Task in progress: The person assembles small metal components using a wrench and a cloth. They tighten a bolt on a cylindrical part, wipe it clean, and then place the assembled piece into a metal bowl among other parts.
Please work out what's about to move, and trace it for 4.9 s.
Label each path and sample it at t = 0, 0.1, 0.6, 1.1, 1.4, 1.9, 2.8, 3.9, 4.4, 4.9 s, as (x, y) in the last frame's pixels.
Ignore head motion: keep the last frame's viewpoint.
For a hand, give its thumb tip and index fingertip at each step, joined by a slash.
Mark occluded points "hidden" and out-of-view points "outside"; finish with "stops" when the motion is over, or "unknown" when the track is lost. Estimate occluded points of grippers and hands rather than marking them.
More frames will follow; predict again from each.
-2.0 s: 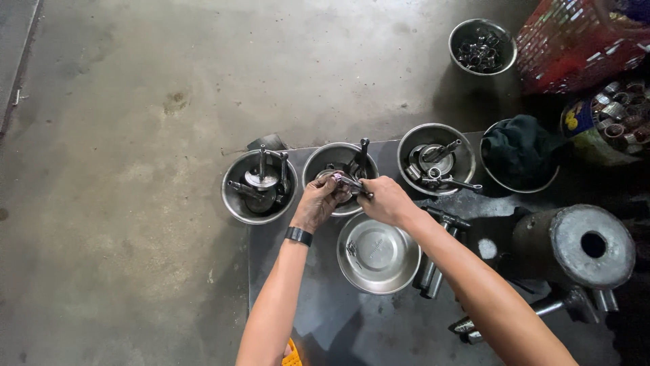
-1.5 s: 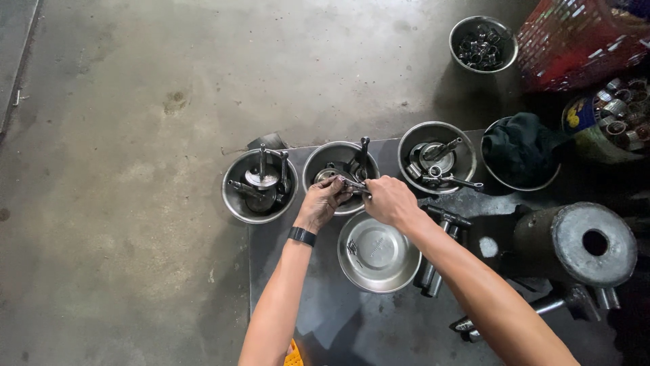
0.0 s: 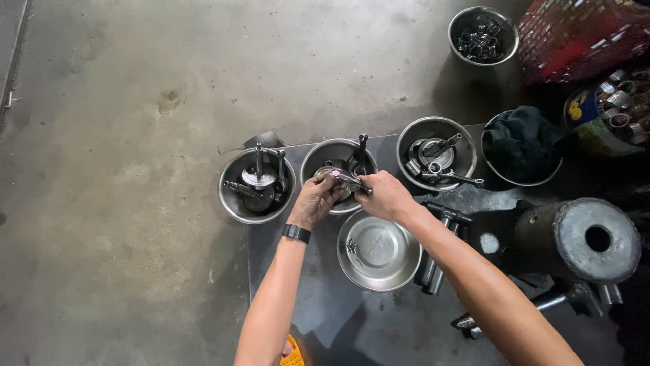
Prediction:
metal pliers: (354, 183) (355, 183) (356, 184) (355, 184) (355, 185) (355, 186) (353, 186) (354, 186) (353, 185) (379, 169)
small cylindrical needle bearing: (335, 175) (337, 176) (337, 175) (336, 176) (336, 175) (335, 176) (335, 177) (335, 177) (335, 177) (334, 153)
left hand: (330, 175)/(337, 172) (333, 176)/(339, 175) (333, 176)/(337, 175) (333, 177)/(338, 175) (332, 178)/(337, 173) (331, 177)/(338, 173) (330, 176)/(336, 176) (331, 178)/(336, 175) (331, 180)/(337, 176) (330, 149)/(333, 147)
right hand: (358, 194)/(361, 188) (360, 193)/(365, 189) (362, 193)/(368, 188) (363, 193)/(368, 189) (360, 196)/(363, 191) (360, 198)/(360, 190) (361, 195)/(367, 190) (360, 196)/(364, 190) (361, 195)/(364, 183) (378, 181)/(378, 175)

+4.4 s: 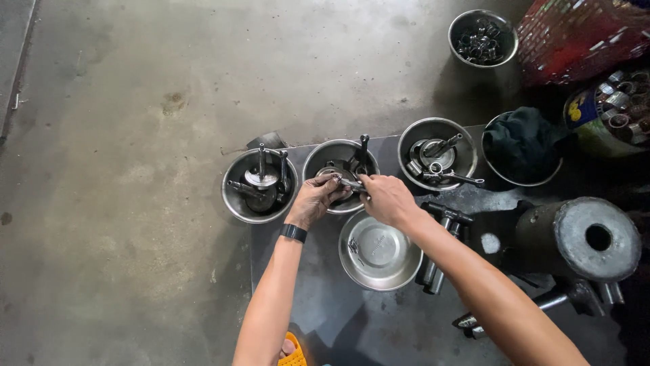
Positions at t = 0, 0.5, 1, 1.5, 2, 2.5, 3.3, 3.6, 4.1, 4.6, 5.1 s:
metal pliers: (354, 185) (379, 171) (376, 173) (391, 170) (494, 259) (490, 283) stops
small cylindrical needle bearing: (336, 178) (335, 154) (336, 156) (328, 153) (320, 155) (317, 181) (338, 196) (377, 186) (425, 161) (413, 163) (456, 179)
left hand: (332, 180)/(338, 177) (332, 150)/(334, 148) (336, 154)/(335, 150) (323, 145)/(327, 146) (308, 157)/(314, 144) (304, 194)/(309, 155) (329, 200)/(337, 193) (365, 191)/(374, 184) (425, 175)/(428, 166) (415, 172)/(418, 162) (426, 192)/(428, 179)
right hand: (362, 196)/(365, 183) (379, 181)/(378, 175) (374, 181)/(375, 179) (394, 182)/(396, 176) (493, 271)/(505, 270) (416, 221)/(414, 185) (344, 220)/(339, 183) (389, 223)/(391, 183) (458, 197)/(472, 167) (471, 201)/(482, 177) (485, 230)/(503, 206)

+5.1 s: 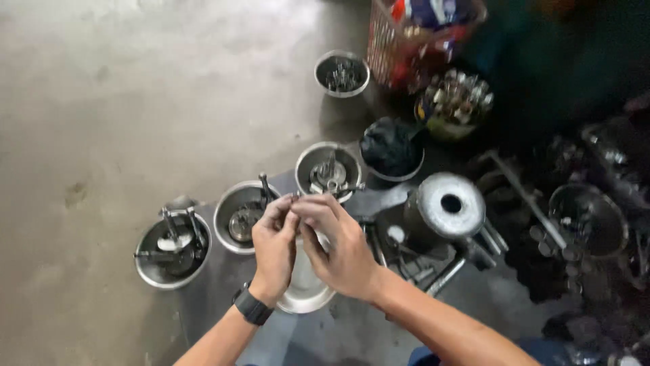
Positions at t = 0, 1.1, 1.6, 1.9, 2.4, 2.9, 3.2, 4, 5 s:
small cylindrical needle bearing: (296, 199) hidden hidden (310, 74) (316, 100) (322, 126) (326, 142) (182, 114) (302, 100)
grey-olive cloth rag: hidden hidden hidden hidden (242, 78) (299, 114) (364, 98) (243, 143) (373, 197)

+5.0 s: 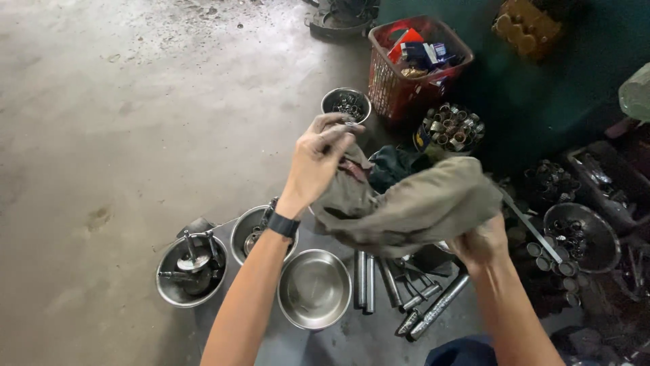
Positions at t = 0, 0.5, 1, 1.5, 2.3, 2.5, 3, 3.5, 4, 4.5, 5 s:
small cylindrical needle bearing: (348, 126) (384, 160) (413, 188) (409, 183) (413, 198) hidden hidden hidden hidden (439, 171) (425, 176)
grey-olive cloth rag: (406, 206) (418, 210) (418, 220) (412, 217) (420, 220) (416, 214) (421, 196) (449, 188) (446, 184) (429, 194) (434, 198)
left hand: (350, 136)/(359, 129) (403, 193)/(404, 190) (408, 199)/(410, 197) (404, 194)/(403, 193) (407, 208)/(399, 209) (397, 204)/(402, 200) (440, 206)/(438, 169) (430, 213)/(433, 186) (428, 205)/(427, 188) (383, 150)/(387, 153) (424, 190)/(422, 180)
right hand: (467, 185)/(446, 176) (417, 204)/(416, 186) (433, 185)/(416, 184) (413, 199)/(411, 196) (433, 195)/(426, 195) (416, 198)/(411, 193) (401, 195)/(400, 184) (474, 162)/(454, 167) (478, 159)/(455, 164) (449, 171)/(440, 162) (438, 175)/(429, 170)

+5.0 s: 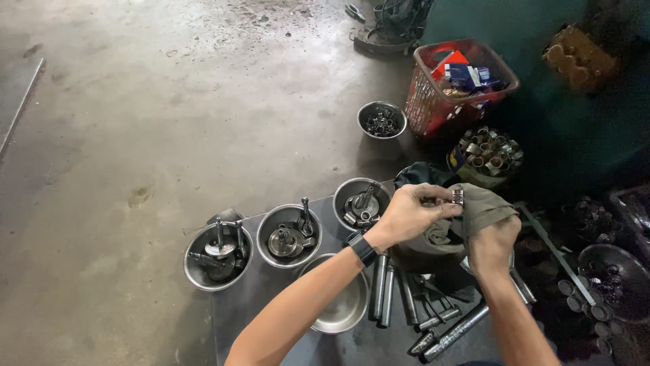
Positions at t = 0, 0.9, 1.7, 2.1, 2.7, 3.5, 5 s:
small cylindrical needle bearing: (458, 196) (459, 208) (438, 188) (445, 207) (433, 201) (436, 212) (440, 208)
grey-olive cloth rag: (465, 219) (460, 222) (442, 224) (446, 232) (457, 212) (450, 221) (459, 222)
left hand: (456, 210)/(454, 199) (454, 214)/(456, 206) (433, 193)/(437, 197) (437, 209)/(439, 213) (428, 205)/(429, 202) (432, 216)/(430, 214) (436, 213)/(432, 210)
right hand: (472, 197)/(464, 190) (482, 204)/(468, 215) (448, 209)/(444, 201) (460, 209)/(456, 203) (459, 216)/(463, 199) (443, 218)/(449, 204) (438, 220)/(443, 217)

